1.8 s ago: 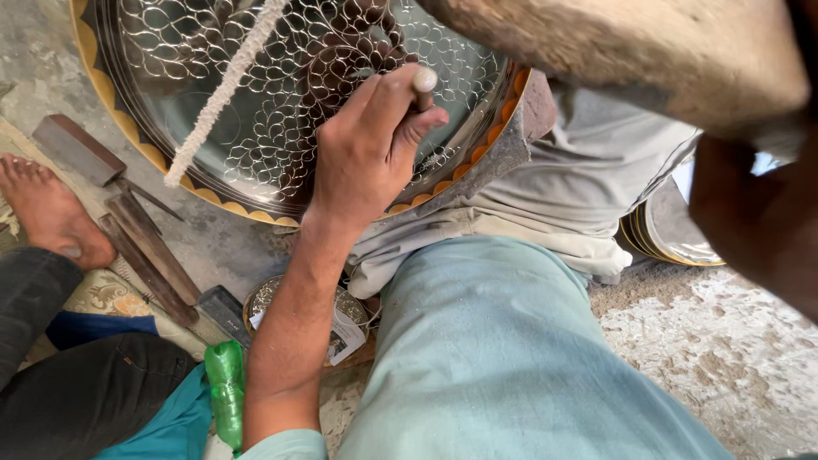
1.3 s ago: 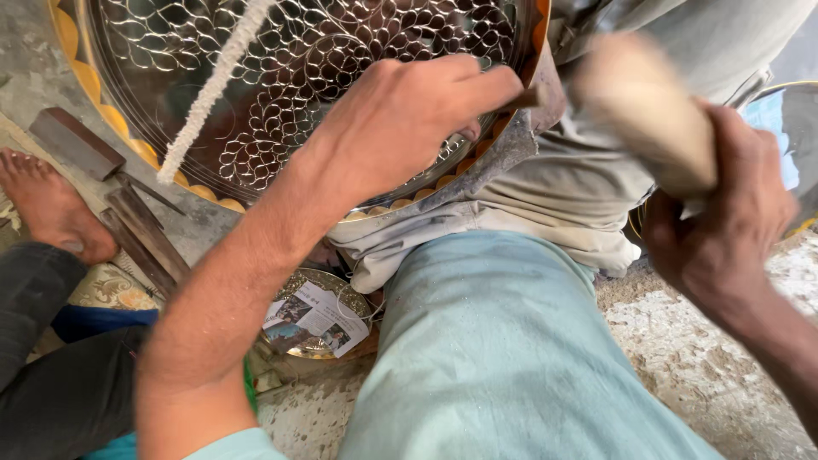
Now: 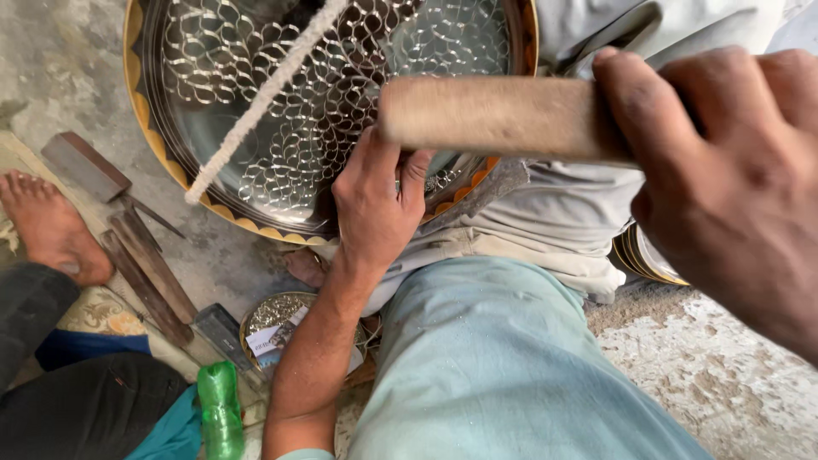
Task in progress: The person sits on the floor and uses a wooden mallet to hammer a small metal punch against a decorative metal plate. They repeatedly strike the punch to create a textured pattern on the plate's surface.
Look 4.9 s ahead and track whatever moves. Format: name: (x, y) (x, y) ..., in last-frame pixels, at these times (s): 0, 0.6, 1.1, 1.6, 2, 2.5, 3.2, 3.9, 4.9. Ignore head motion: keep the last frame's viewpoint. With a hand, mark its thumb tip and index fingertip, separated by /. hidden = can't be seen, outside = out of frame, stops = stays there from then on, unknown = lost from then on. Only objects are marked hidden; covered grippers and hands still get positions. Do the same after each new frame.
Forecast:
wooden mallet bat: (562, 119) (671, 83) (616, 181) (562, 73) (546, 95) (629, 110) (653, 126) (716, 100) (589, 162)
small metal punch: (435, 130) (449, 124) (506, 155) (409, 144) (437, 142) (473, 139) (462, 144) (430, 133) (477, 159)
left hand: (429, 147)/(410, 121) (462, 144)/(456, 105) (470, 160)/(503, 145) (435, 154)/(420, 134) (436, 151)/(417, 132) (462, 161)/(465, 127) (458, 160)/(464, 134) (452, 155)/(435, 124) (451, 171)/(479, 147)
right hand: (671, 152)/(616, 71) (688, 158)/(685, 66) (614, 221)/(642, 169) (640, 134)/(596, 18) (645, 143)/(599, 65) (670, 158)/(648, 104) (653, 174)/(649, 110) (643, 141)/(630, 66) (625, 197)/(637, 137)

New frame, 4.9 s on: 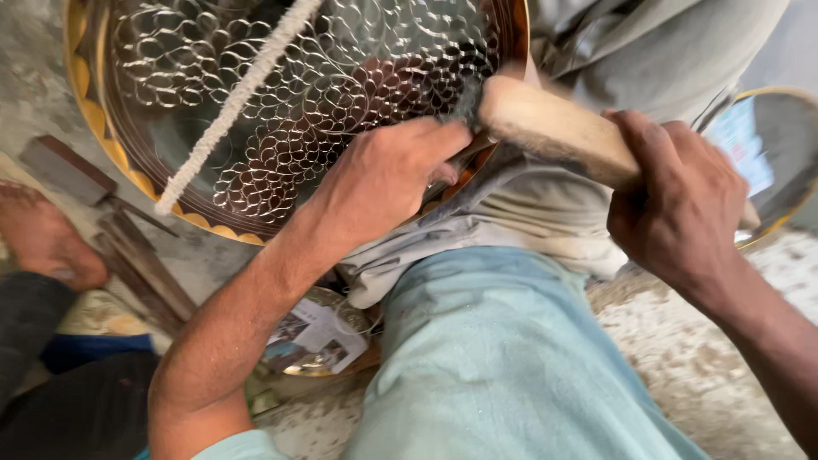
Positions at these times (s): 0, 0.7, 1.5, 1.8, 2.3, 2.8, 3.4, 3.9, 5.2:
wooden mallet bat: (591, 143) (385, 94) (334, 73) (379, 70) (396, 79) outside (492, 0) (359, 181) (687, 43)
small metal punch: (470, 147) hidden hidden (375, 164) (361, 157) (358, 146) (394, 126) hidden (356, 84)
left hand: (444, 160)/(473, 134) (386, 154)/(367, 163) (388, 160)/(369, 169) (392, 161)/(364, 158) (388, 154)/(360, 155) (385, 138)/(357, 134) (410, 122)/(374, 95) (417, 164)/(395, 170) (403, 91)/(365, 67)
right hand: (628, 179)/(642, 115) (518, 23)/outside (458, 12)/outside (498, 16)/outside (436, 3)/outside outside outside (417, 85)/(334, 31) (653, 111)/(703, 64)

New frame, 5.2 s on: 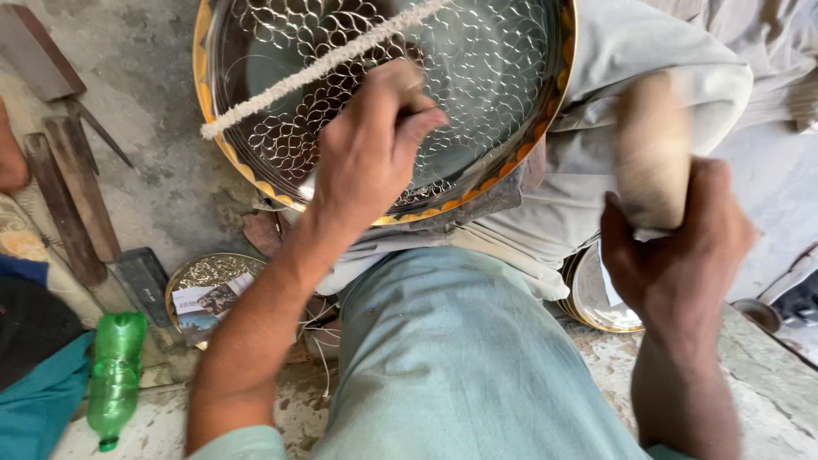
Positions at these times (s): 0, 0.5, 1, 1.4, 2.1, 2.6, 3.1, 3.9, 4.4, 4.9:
wooden mallet bat: (654, 160) (671, 224) (579, 152) (543, 122) (599, 165) (584, 206) (694, 171) (631, 165) (645, 187) (610, 163)
small metal punch: (414, 96) (511, 145) (458, 126) (392, 127) (449, 140) (487, 148) (412, 113) (460, 119) (488, 122) (454, 134)
left hand: (449, 116)/(428, 87) (473, 137)/(510, 126) (459, 126)/(474, 102) (423, 135)/(402, 124) (458, 141)/(485, 108) (456, 143)/(493, 137) (441, 128)/(419, 113) (466, 142)/(473, 125) (474, 138)/(499, 105) (464, 145)/(478, 109)
right hand: (620, 198)/(661, 177) (567, 223)/(598, 220) (592, 191)/(644, 171) (596, 166)/(633, 112) (617, 196)/(661, 159) (561, 231)/(604, 209) (608, 210)/(660, 194) (665, 194)/(698, 143) (609, 238)/(651, 204) (653, 197)/(671, 139)

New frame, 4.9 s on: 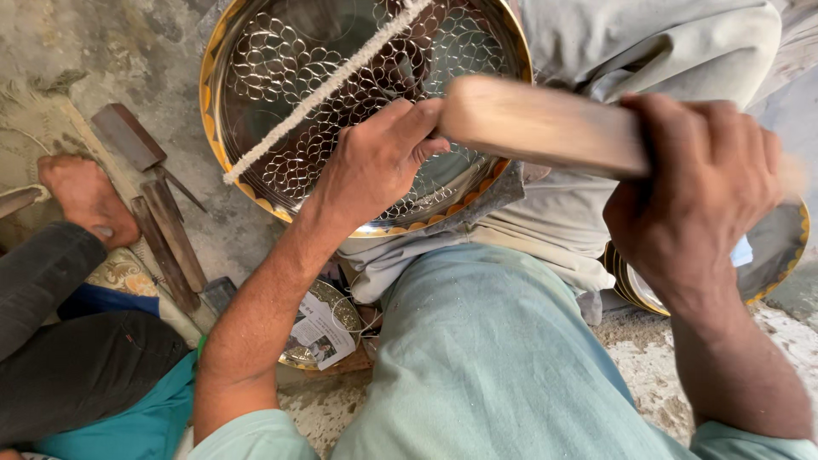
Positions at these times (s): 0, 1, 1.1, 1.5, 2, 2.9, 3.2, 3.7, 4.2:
wooden mallet bat: (588, 134) (662, 132) (670, 129) (658, 171) (665, 148) (362, 172) (369, 163) (418, 87) (481, 41)
small metal punch: (435, 135) (246, 230) (256, 250) (300, 223) (266, 241) hidden hidden (391, 160) (404, 152)
left hand: (447, 144)/(450, 109) (280, 213)/(251, 215) (278, 237)/(248, 233) (327, 222)/(299, 212) (292, 234)/(264, 225) (407, 173)/(405, 197) (406, 171)/(388, 176) (417, 157)/(401, 157) (429, 156)/(410, 156)
right hand: (645, 160)/(640, 98) (612, 151)/(644, 135) (610, 145)/(638, 133) (601, 188)/(627, 173) (605, 166)/(630, 154) (438, 119)/(344, 84) (429, 135)/(369, 106) (501, 56)/(436, 34) (559, 51)/(501, 29)

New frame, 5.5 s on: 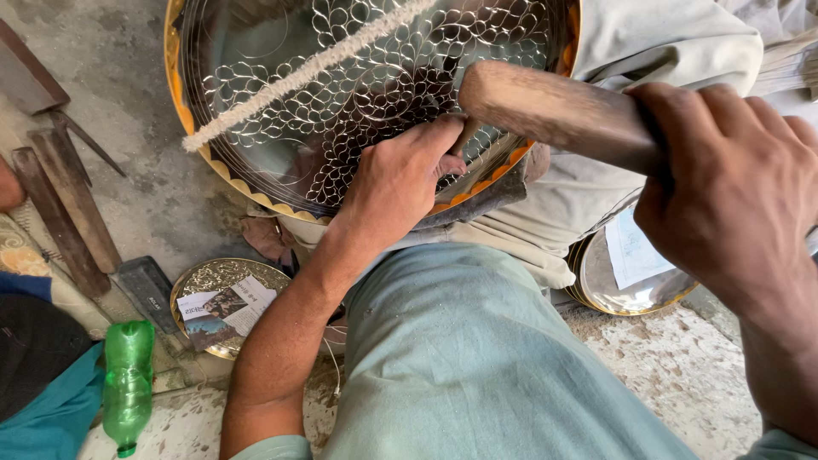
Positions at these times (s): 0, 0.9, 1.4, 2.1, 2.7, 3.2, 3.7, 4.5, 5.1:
wooden mallet bat: (594, 124) (610, 199) (598, 244) (597, 227) (595, 246) (573, 247) (629, 215) (567, 167) (624, 131)
small metal punch: (463, 138) (495, 172) (492, 204) (492, 167) (505, 186) (497, 192) (488, 170) (459, 156) (429, 141)
left hand: (456, 153)/(461, 125) (465, 177)/(485, 169) (455, 188)/(490, 195) (458, 143)/(511, 150) (471, 167)/(526, 164) (467, 170)/(492, 175) (457, 154)/(487, 155) (421, 150)/(460, 140) (413, 150)/(427, 126)
right hand: (650, 146)/(649, 97) (589, 239)/(626, 207) (557, 256)/(590, 231) (558, 251)/(595, 238) (542, 252)/(578, 237) (527, 250)/(563, 238) (542, 233)/(580, 225) (550, 204)/(587, 192) (569, 170)/(594, 145)

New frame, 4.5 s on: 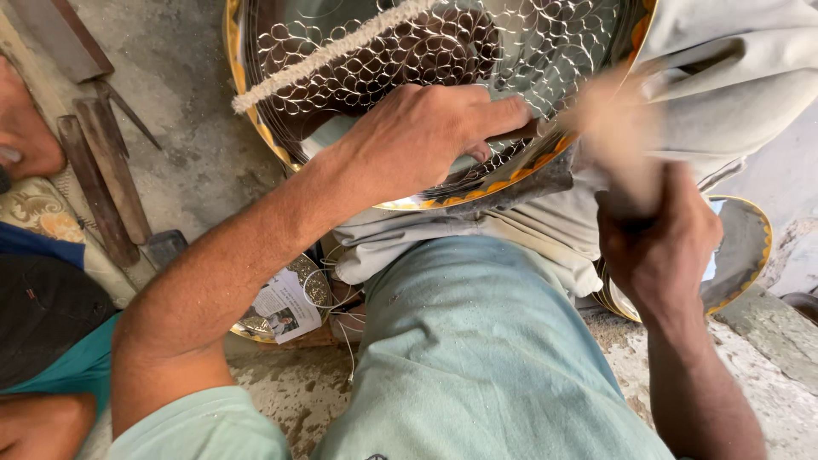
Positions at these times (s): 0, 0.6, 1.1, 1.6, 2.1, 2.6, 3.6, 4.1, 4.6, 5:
wooden mallet bat: (626, 153) (708, 108) (681, 56) (682, 14) (535, 67) (486, 88) (426, 124) (397, 156) (593, 66) (490, 111)
small metal punch: (515, 133) (482, 116) (444, 116) (425, 120) (407, 129) (396, 142) (390, 178) (388, 169) (385, 158) hidden
left hand: (473, 126)/(518, 115) (463, 126)/(482, 99) (451, 136)/(449, 97) (435, 135)/(427, 101) (429, 141)/(404, 111) (418, 143)/(395, 140) (416, 173)/(397, 177) (427, 182)/(404, 180) (415, 154)/(390, 144) (425, 167)/(409, 166)
right hand: (605, 192)/(647, 181) (636, 153)/(670, 124) (641, 118)/(691, 79) (632, 104)/(668, 47) (626, 105)/(641, 7) (570, 61)/(551, 10) (480, 94)/(450, 44) (479, 125)/(419, 59) (658, 185)/(700, 15) (627, 133)/(581, 33)

